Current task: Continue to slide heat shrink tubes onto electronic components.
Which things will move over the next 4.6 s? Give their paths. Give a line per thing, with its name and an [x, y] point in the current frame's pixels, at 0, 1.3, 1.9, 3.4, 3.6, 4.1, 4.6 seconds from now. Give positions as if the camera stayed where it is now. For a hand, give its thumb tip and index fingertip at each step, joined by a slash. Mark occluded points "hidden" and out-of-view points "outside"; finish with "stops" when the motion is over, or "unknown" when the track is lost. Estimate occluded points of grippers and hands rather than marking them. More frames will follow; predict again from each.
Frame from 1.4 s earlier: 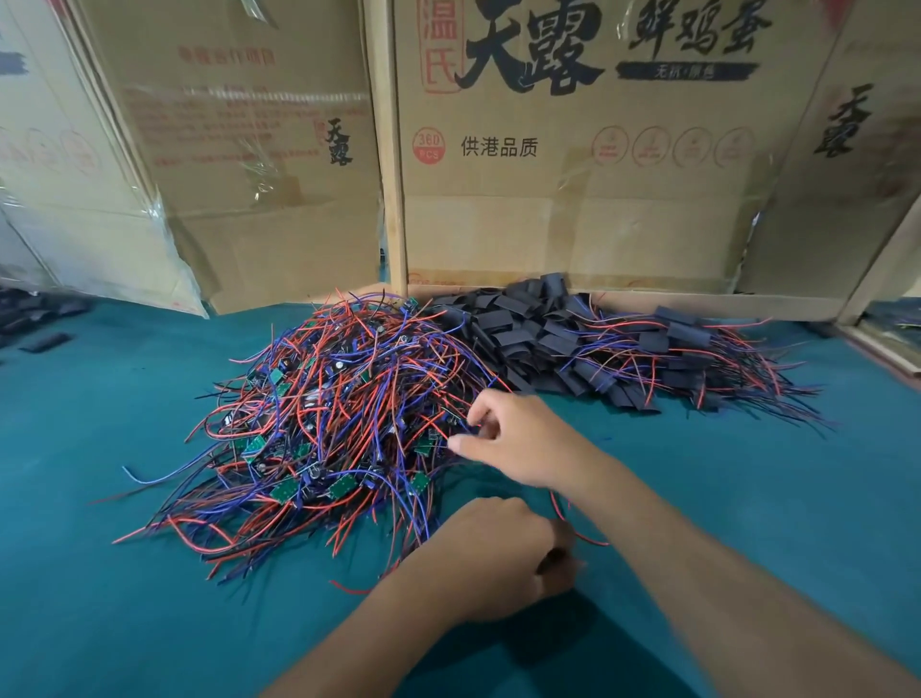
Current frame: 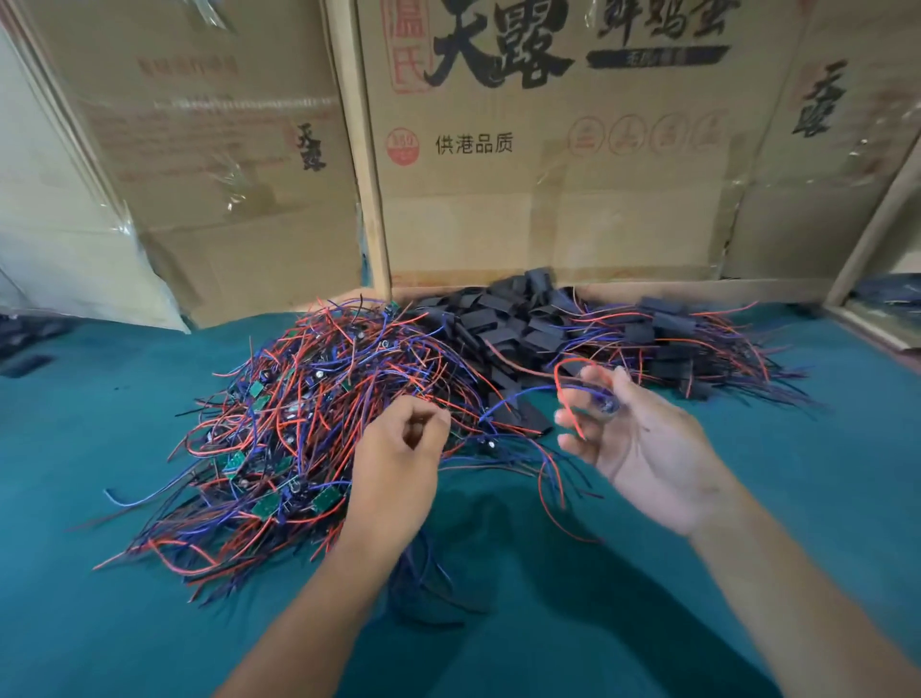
small circuit board with red, blue and black wires: [604, 403] [509, 480] [507, 453] [459, 418] [464, 423] [460, 456] [482, 454]
left hand: [444, 411]/[448, 431] [519, 459]/[505, 465] [510, 464]/[506, 458] [455, 402]/[450, 412] [463, 408]/[458, 408] [510, 462]/[459, 397] [480, 412]/[505, 452]
right hand: [611, 370]/[578, 377] [505, 484]/[487, 476] [522, 448]/[521, 449] [527, 435]/[505, 459] [509, 466]/[506, 481] [530, 461]/[525, 483] [541, 461]/[540, 479]

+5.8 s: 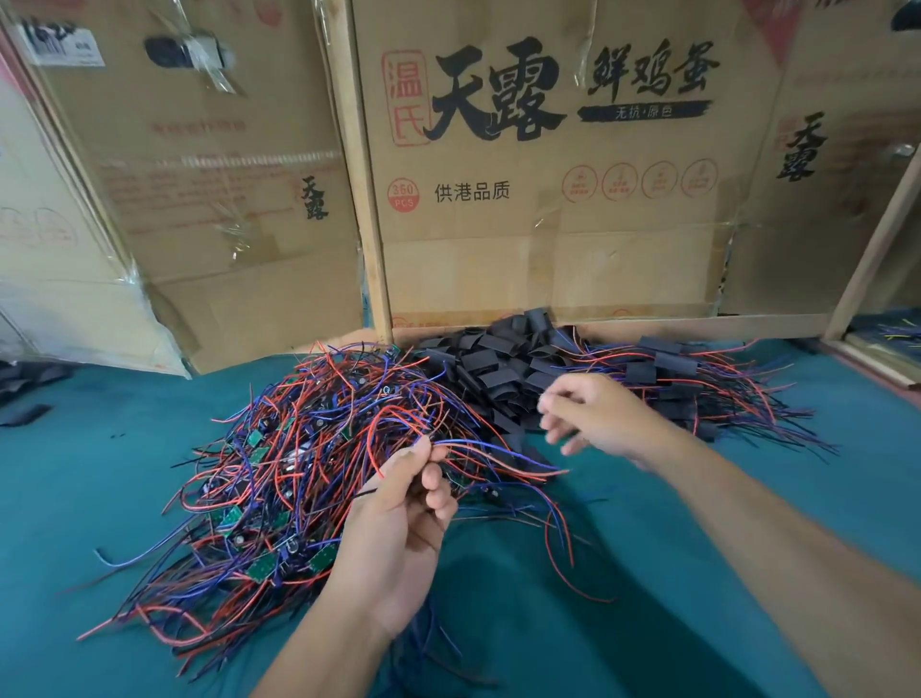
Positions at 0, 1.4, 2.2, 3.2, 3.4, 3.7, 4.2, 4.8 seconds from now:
small circuit board with red, blue and black wires: [420, 461] [424, 467] [444, 473] [454, 474] [452, 475] [448, 476] [439, 472] [439, 471]
black heat shrink tube: hidden [623, 506] [612, 526] [610, 527] [604, 528] [604, 526] stops
left hand: [433, 443]/[445, 452] [435, 450]/[444, 460] [460, 463]/[464, 484] [468, 467]/[473, 491] [470, 469]/[476, 493] [472, 469]/[477, 488] [467, 465]/[468, 476] [462, 462]/[473, 473]
right hand: [543, 399]/[543, 416] [598, 521]/[590, 494] [570, 542]/[582, 514] [576, 549]/[577, 510] [567, 554]/[570, 509] [573, 551]/[566, 500] [575, 548]/[578, 508] [581, 549]/[584, 515]

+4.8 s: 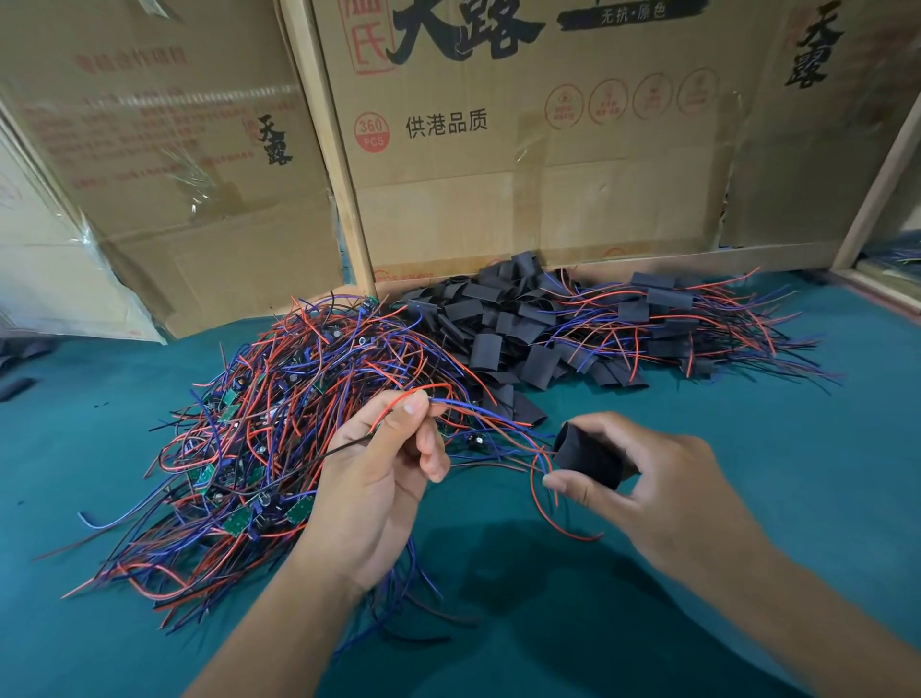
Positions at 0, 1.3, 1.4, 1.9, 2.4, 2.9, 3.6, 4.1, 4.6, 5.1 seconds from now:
small circuit board with red, blue and black wires: [403, 413] [401, 412] [400, 410] [408, 413] [407, 414] [412, 413] [444, 431] [507, 498] [526, 477] [529, 483]
black heat shrink tube: [587, 456] [579, 456] [581, 456] [585, 458] [581, 467] [579, 473] [587, 465] [575, 481] [593, 475] [582, 478]
left hand: [427, 402]/[442, 414] [427, 402]/[434, 414] [423, 400]/[426, 416] [436, 407]/[439, 420] [433, 405]/[436, 422] [426, 405]/[442, 418] [462, 423]/[470, 444] [508, 477]/[521, 494] [536, 491]/[539, 488] [540, 491]/[515, 467]
right hand: [554, 484]/[561, 451] [551, 478]/[560, 453] [554, 477]/[563, 456] [571, 489]/[545, 434] [578, 502]/[540, 444] [570, 498]/[539, 443] [555, 481]/[556, 449] [536, 505]/[542, 465] [553, 498]/[575, 461] [551, 507]/[542, 460]

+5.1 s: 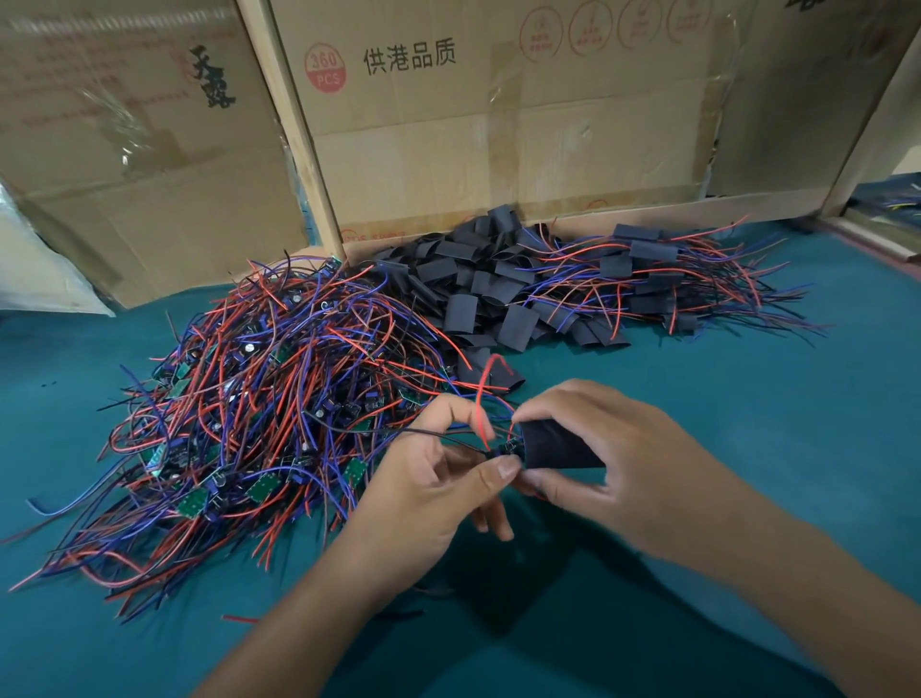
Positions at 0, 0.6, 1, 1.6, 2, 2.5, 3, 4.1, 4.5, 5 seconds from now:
small circuit board with red, blue and black wires: [502, 452] [512, 463] [515, 466] [534, 459] [541, 457] [545, 464] [539, 467] [628, 259] [637, 226] [641, 236]
black heat shrink tube: [558, 445] [561, 456] [548, 464] [550, 458] [549, 456] [552, 464] [545, 467] [630, 259] [637, 226] [641, 236]
left hand: [514, 460]/[487, 436] [522, 473]/[488, 449] [523, 479]/[486, 458] [518, 463]/[509, 475] [503, 462]/[505, 473] [510, 473]/[506, 481] [501, 470]/[493, 472] [518, 464]/[496, 469] [511, 460]/[496, 471] [490, 442]/[480, 462]
right hand: [525, 477]/[516, 427] [531, 495]/[511, 434] [520, 504]/[504, 443] [516, 495]/[507, 443] [543, 433]/[537, 435] [543, 432]/[510, 452] [534, 492]/[500, 456] [608, 283]/[606, 266] [625, 247]/[637, 221] [436, 301]/[473, 292]

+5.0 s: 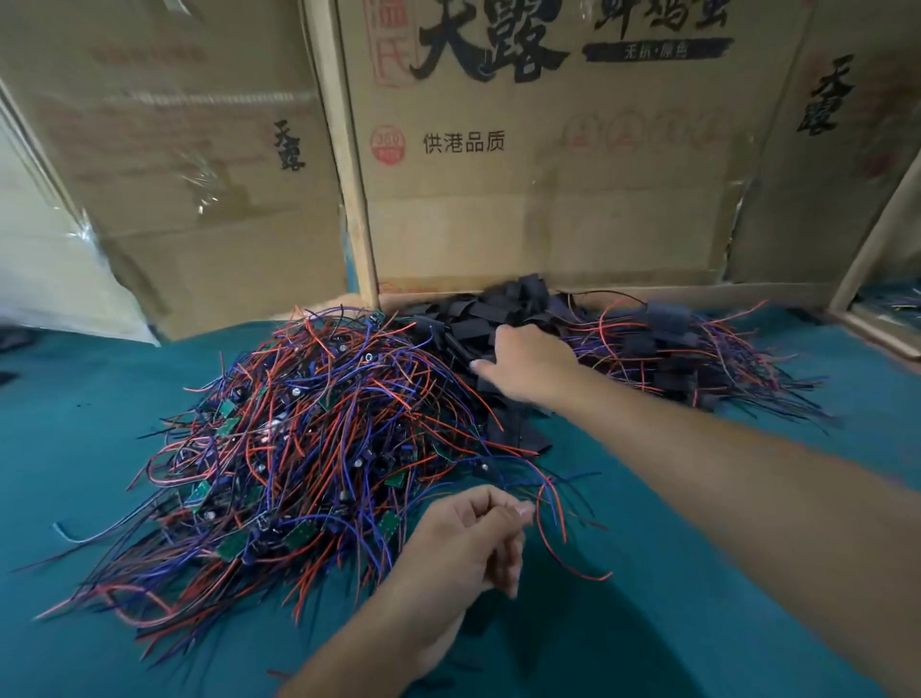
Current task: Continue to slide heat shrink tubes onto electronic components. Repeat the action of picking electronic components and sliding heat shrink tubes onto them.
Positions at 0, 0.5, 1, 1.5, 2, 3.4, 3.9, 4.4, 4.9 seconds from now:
black heat shrink tube: [509, 377] [524, 380] [606, 478] [599, 465] [585, 486] [624, 439] [553, 489] [560, 473] [562, 471]
small circuit board with red, blue and black wires: hidden hidden [420, 466] [449, 452] [476, 463] [453, 595] [467, 650] [453, 614] [445, 617]
left hand: [529, 509]/[519, 528] [456, 505]/[419, 487] [429, 458]/[419, 471] [421, 423]/[425, 437] [453, 437]/[480, 432] [543, 513]/[500, 539] [551, 525]/[562, 550] [528, 481]/[548, 514] [518, 479]/[534, 524]
right hand: [471, 361]/[506, 355] [510, 387]/[526, 354] [578, 484]/[595, 418] [586, 489]/[581, 442] [567, 510]/[577, 481] [629, 440]/[577, 431] [563, 530]/[521, 475] [576, 517]/[533, 461] [570, 519]/[536, 466]

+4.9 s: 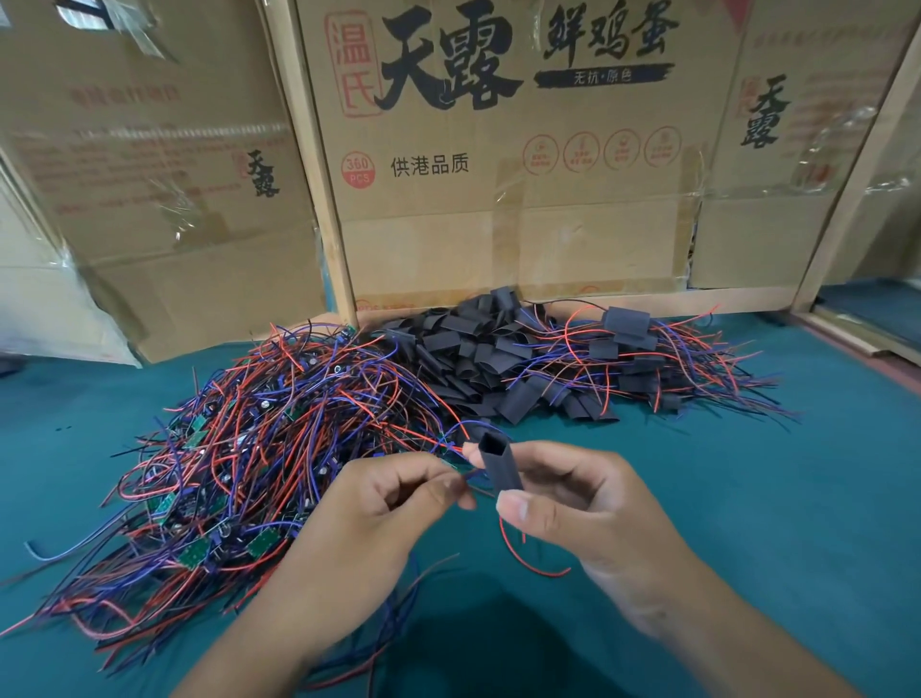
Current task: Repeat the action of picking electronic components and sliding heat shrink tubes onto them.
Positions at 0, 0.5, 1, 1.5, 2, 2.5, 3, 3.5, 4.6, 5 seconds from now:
black heat shrink tube: [501, 463] [532, 472] [522, 493] [503, 530] [537, 530] [522, 515] [529, 501] [506, 526] [517, 522] [523, 513]
small circuit board with red, blue and black wires: [383, 607] [363, 605] [364, 606] [373, 625] [402, 610] [416, 573] [428, 541] [456, 520] [469, 501] [471, 501]
left hand: [459, 473]/[473, 516] [446, 489]/[455, 518] [447, 481]/[457, 516] [455, 509]/[473, 498] [447, 568]/[433, 537] [441, 591]/[423, 568] [450, 553]/[435, 539] [473, 540]/[462, 524] [468, 517]/[470, 501] [466, 516]/[471, 499]
right hand: [500, 505]/[473, 459] [525, 500]/[509, 442] [519, 517]/[495, 456] [493, 566]/[481, 502] [516, 541]/[530, 548] [516, 535]/[520, 515] [527, 491]/[511, 473] [510, 501]/[505, 503] [486, 556]/[501, 522] [494, 535]/[514, 531]

